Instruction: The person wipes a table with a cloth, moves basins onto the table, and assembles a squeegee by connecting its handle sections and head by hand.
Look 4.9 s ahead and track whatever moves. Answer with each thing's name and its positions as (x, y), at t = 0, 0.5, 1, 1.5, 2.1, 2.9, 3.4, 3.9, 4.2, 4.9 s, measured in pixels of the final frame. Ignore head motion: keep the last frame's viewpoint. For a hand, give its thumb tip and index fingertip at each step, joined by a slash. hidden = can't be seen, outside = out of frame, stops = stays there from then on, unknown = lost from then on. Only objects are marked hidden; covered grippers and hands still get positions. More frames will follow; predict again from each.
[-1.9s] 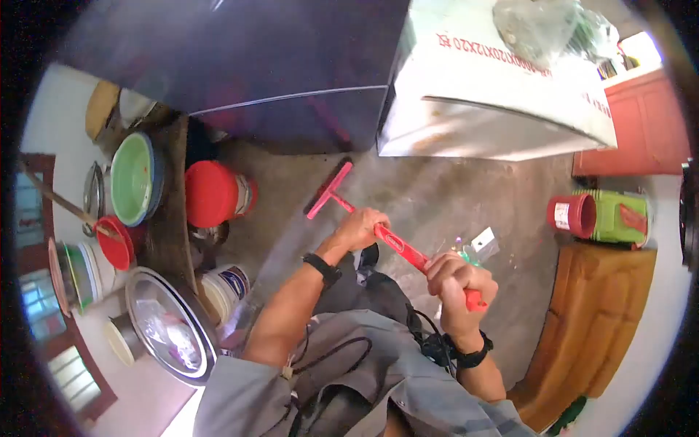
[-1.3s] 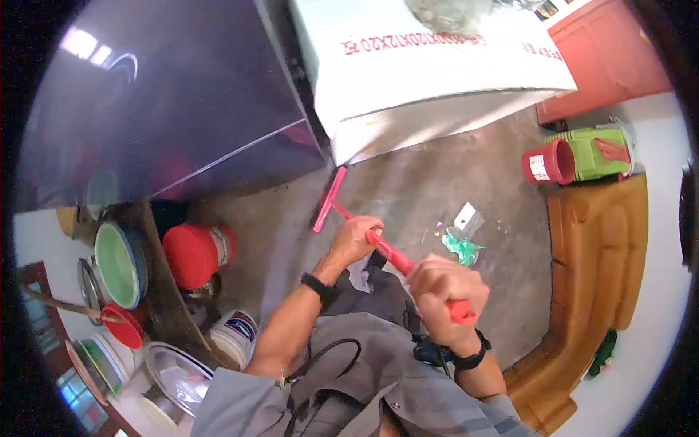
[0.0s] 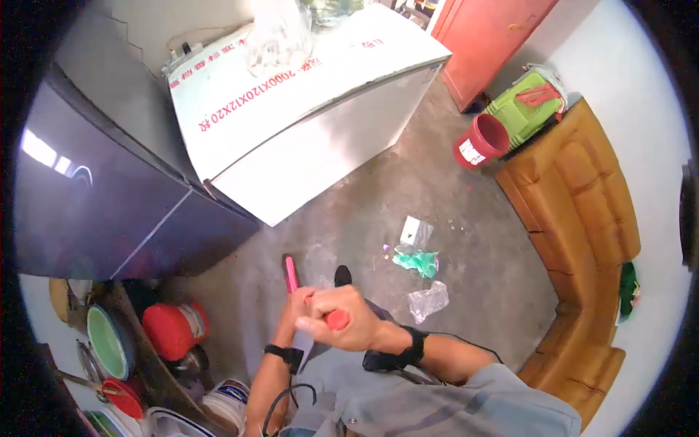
red long-handled broom: (308, 300) (290, 348) (313, 325) (218, 309) (208, 258) (222, 308) (233, 277) (247, 310) (200, 317) (175, 261)
left hand: (323, 304)/(321, 297) (300, 350)/(294, 336) (322, 316)/(320, 309) (236, 295)/(236, 293) (212, 250)/(214, 254) (208, 295)/(212, 294) (215, 263)/(219, 267) (235, 301)/(235, 301) (195, 327)/(200, 325) (168, 226)/(177, 235)
right hand: (300, 324)/(325, 327) (269, 417)/(290, 410) (322, 356)/(316, 338) (377, 267)/(374, 256) (260, 195)/(264, 189) (190, 186)/(203, 167) (187, 182)/(200, 166) (190, 179)/(199, 167) (188, 179)/(193, 172) (193, 184)/(197, 176)

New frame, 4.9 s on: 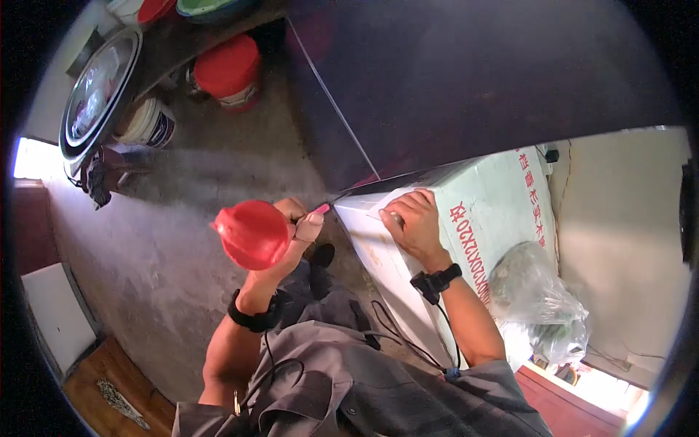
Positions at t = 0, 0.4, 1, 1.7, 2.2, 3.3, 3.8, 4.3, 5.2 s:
red long-handled broom: (265, 232) (335, 221) (334, 186) (296, 273) (333, 392) (350, 412) outside (311, 424) outside
left hand: (320, 218)/(305, 232) (365, 229)/(346, 243) (349, 188)/(342, 189) (312, 278)/(303, 274) (325, 364)/(321, 358) (330, 380)/(336, 376) (297, 424)/(300, 421) (305, 428)/(309, 427) outside
right hand: (382, 212)/(393, 214) (383, 225)/(390, 217) (383, 219)/(390, 217) (380, 293)/(365, 266) outside outside outside outside outside/(277, 431)

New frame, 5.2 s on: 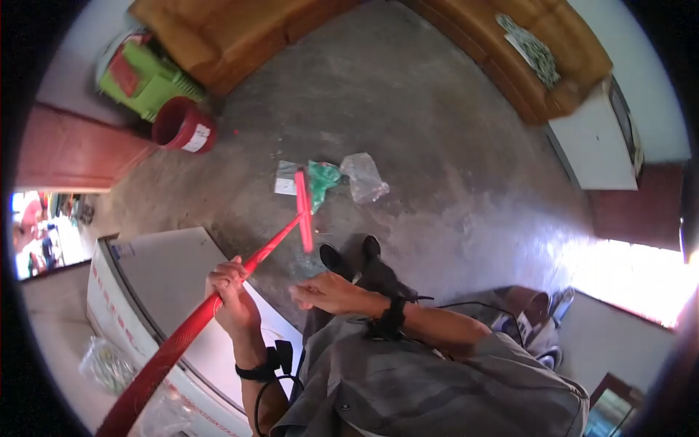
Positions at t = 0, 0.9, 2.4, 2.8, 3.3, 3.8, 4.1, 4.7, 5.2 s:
red long-handled broom: (249, 265) (469, 263) (438, 326) (432, 322) (400, 342) (350, 342) (353, 380) (371, 402) (343, 368)
left hand: (225, 276)/(233, 285) (476, 267)/(473, 263) (439, 334)/(433, 334) (446, 363)/(437, 359) (373, 366)/(366, 364) (323, 393)/(321, 387) (303, 431)/(297, 417) (373, 427)/(372, 424) (333, 422)/(333, 418)
right hand: (294, 290)/(301, 299) (468, 261)/(462, 264) (426, 308)/(417, 310) (411, 293)/(402, 296) (393, 316)/(382, 319) (340, 305)/(330, 309) (340, 345)/(329, 351) (369, 376)/(360, 378) (342, 329)/(330, 333)

